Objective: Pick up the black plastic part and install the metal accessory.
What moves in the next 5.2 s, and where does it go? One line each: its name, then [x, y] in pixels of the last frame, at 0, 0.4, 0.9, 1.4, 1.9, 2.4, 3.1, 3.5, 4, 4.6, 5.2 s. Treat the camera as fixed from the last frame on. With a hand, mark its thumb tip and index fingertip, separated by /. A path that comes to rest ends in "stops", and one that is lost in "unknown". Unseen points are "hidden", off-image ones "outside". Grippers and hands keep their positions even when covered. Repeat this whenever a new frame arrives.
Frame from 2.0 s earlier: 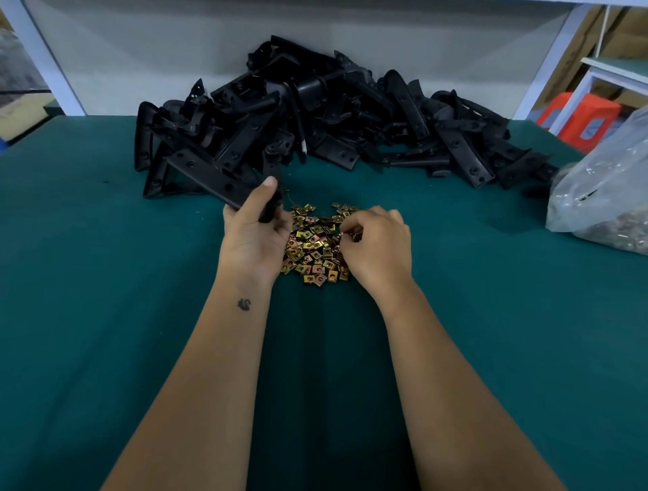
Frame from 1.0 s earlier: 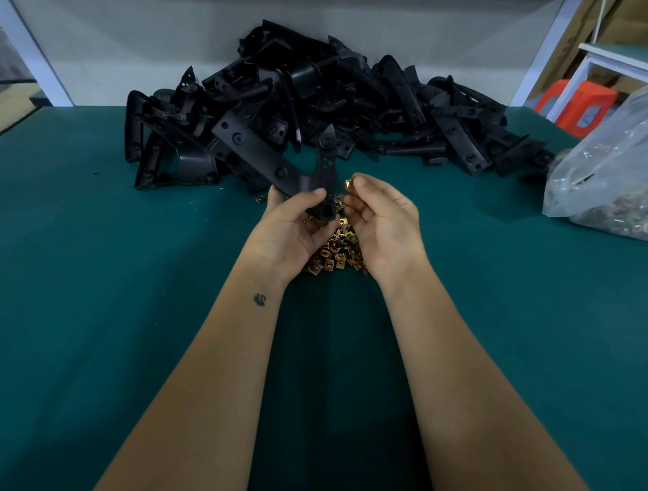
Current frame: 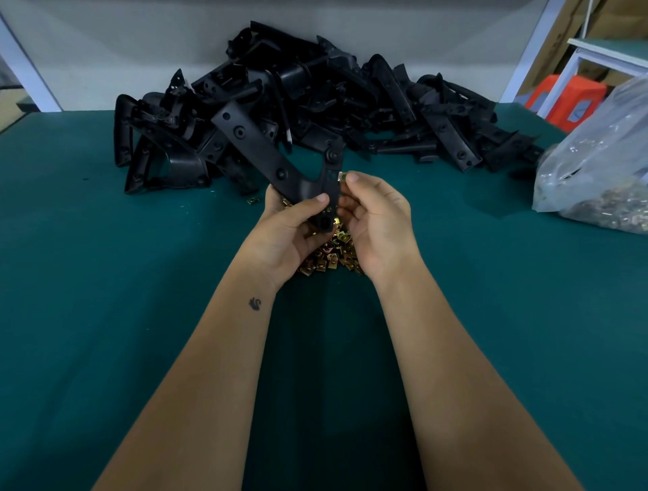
black plastic angled bracket: [280, 173] [281, 172] [284, 171] [286, 170] [235, 161] [237, 165] [240, 169] [243, 169] [258, 171] [264, 172] [265, 173]
brass metal clip nut: [341, 177] [337, 175] [346, 177] [339, 180] [289, 151] [291, 157] [293, 162] [295, 163] [305, 154] [311, 158] [312, 159]
brass metal clip nut: hidden hidden hidden hidden hidden hidden hidden [328, 211] [327, 186] [336, 184] [333, 186]
left hand: [328, 198]/[311, 174] [327, 194]/[308, 171] [331, 198]/[312, 174] [334, 203]/[313, 181] [286, 176]/[266, 160] [288, 182]/[266, 168] [290, 183]/[269, 172] [293, 183]/[270, 172] [306, 193]/[290, 178] [311, 194]/[297, 176] [310, 194]/[297, 180]
right hand: [344, 181]/[345, 180] [341, 177]/[340, 179] [347, 179]/[345, 181] [341, 184]/[343, 191] [370, 194]/[357, 194] [330, 223]/[327, 217] [327, 225]/[320, 220] [325, 213]/[328, 211] [330, 192]/[328, 177] [327, 195]/[332, 178] [338, 192]/[326, 182]

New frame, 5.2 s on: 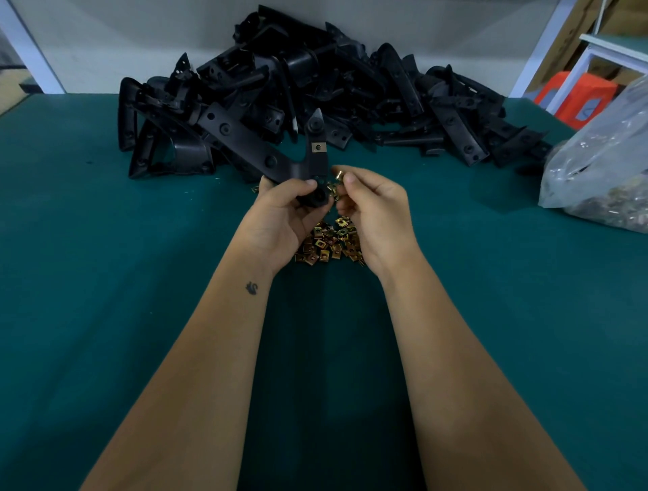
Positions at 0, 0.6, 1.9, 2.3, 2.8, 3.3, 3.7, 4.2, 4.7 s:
black plastic angled bracket: [271, 160] [274, 155] [276, 152] [278, 153] [282, 146] [265, 166] [269, 165] [291, 168] [278, 166]
brass metal clip nut: [319, 147] [325, 147] [330, 148] [331, 150] [335, 140] [313, 135] [324, 140] [351, 157] [334, 146]
left hand: [315, 183]/[303, 168] [319, 183]/[307, 155] [324, 184]/[308, 159] [325, 185]/[306, 156] [322, 183]/[314, 156] [311, 185]/[316, 172] [317, 185]/[317, 175] [333, 198]/[339, 179] [322, 193]/[330, 175]
right hand: [344, 181]/[332, 172] [333, 186]/[329, 181] [331, 186]/[332, 190] [332, 187]/[332, 192] [340, 164]/[332, 185] [312, 176]/[328, 176] [318, 174]/[337, 187] [336, 166]/[348, 167] [318, 178]/[334, 165]

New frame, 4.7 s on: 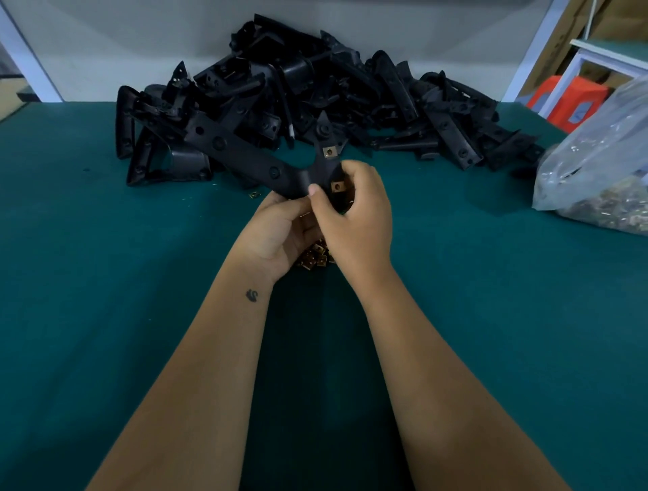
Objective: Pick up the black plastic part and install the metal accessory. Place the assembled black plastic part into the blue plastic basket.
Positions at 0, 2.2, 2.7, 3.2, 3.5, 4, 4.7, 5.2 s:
black plastic angled bracket: [242, 170] [242, 170] [242, 170] [242, 170] [236, 159] [253, 157] [365, 164] [343, 188]

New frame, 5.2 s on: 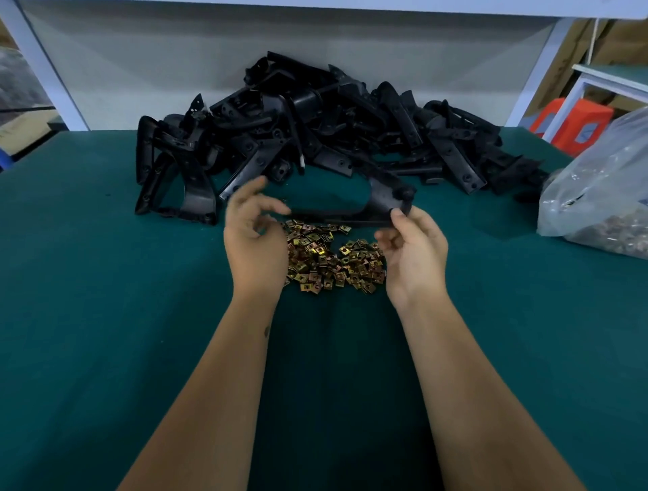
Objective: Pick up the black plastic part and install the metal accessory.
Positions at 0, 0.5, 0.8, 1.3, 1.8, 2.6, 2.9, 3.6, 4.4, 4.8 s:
black plastic angled bracket: [349, 217] [317, 204] [226, 203] [224, 224] [237, 223] [253, 217] [248, 219] [255, 221] [278, 217] [279, 214]
brass metal clip nut: hidden hidden hidden hidden [349, 221] [325, 220] [322, 224] [336, 217] [341, 202] [343, 205]
left hand: [270, 224]/[288, 210] [336, 206]/[350, 229] [277, 202]/[274, 197] [282, 217]/[278, 217] [286, 223]/[293, 216] [321, 226]/[316, 216] [314, 223]/[316, 214] [308, 216]/[316, 216] [317, 215]/[338, 227] [320, 216]/[334, 225]
right hand: [392, 213]/[394, 211] [366, 225]/[362, 203] [398, 225]/[384, 214] [342, 230]/[350, 225] [349, 226]/[346, 221] [328, 224]/[326, 218] [337, 219]/[328, 217] [340, 221]/[337, 222] [346, 209]/[341, 212] [345, 211]/[341, 214]

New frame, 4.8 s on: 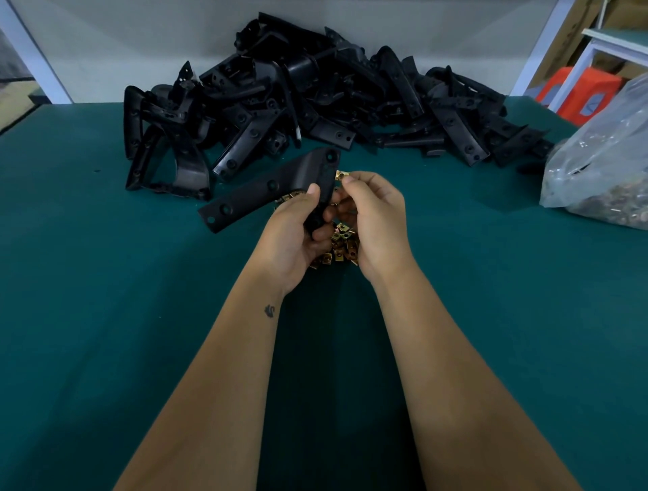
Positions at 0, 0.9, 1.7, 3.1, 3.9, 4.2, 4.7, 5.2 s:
black plastic angled bracket: [274, 186] [272, 182] [275, 185] [272, 188] [220, 197] [232, 192] [257, 185] [266, 185]
brass metal clip nut: [341, 176] [332, 174] [328, 175] [334, 173] [266, 164] [281, 158] [306, 155] [314, 156]
left hand: [318, 188]/[332, 198] [308, 176]/[335, 199] [315, 177]/[336, 207] [312, 184]/[339, 186] [268, 192]/[279, 188] [285, 191]/[286, 200] [303, 193]/[301, 185] [308, 197]/[307, 186]
right hand: [344, 183]/[339, 186] [335, 180]/[330, 183] [329, 179]/[327, 188] [319, 176]/[329, 175] [317, 224]/[315, 215] [324, 198]/[318, 196] [330, 195]/[325, 184] [332, 195]/[326, 182]

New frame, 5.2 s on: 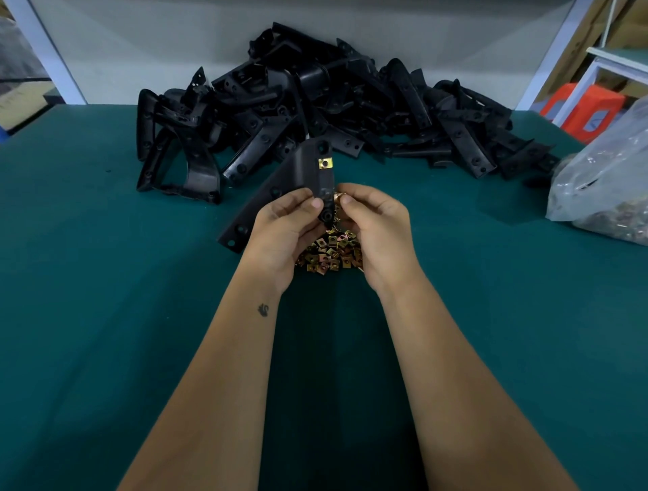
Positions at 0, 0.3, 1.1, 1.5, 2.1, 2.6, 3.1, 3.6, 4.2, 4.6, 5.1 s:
black plastic angled bracket: [276, 190] [276, 190] [279, 190] [278, 191] [282, 192] [286, 187] [290, 188] [290, 188] [301, 173] [322, 183] [328, 183]
brass metal clip nut: [325, 163] [326, 163] [324, 160] [324, 162] [330, 164] [331, 153] [339, 159] [339, 158] [346, 159] [366, 160] [378, 167]
left hand: [318, 204]/[317, 192] [319, 204]/[319, 191] [318, 204]/[316, 194] [317, 205]/[315, 196] [323, 205]/[323, 197] [322, 205]/[324, 189] [330, 208]/[335, 193] [330, 210]/[333, 193] [303, 196]/[321, 184] [308, 199]/[308, 182] [315, 200]/[316, 182]
right hand: [342, 202]/[336, 189] [338, 201]/[339, 190] [337, 197]/[339, 191] [335, 199]/[338, 196] [336, 199]/[338, 193] [323, 194]/[333, 189] [329, 191]/[342, 207] [326, 188]/[339, 195] [333, 190]/[338, 213] [353, 184]/[352, 182] [366, 176]/[375, 162]

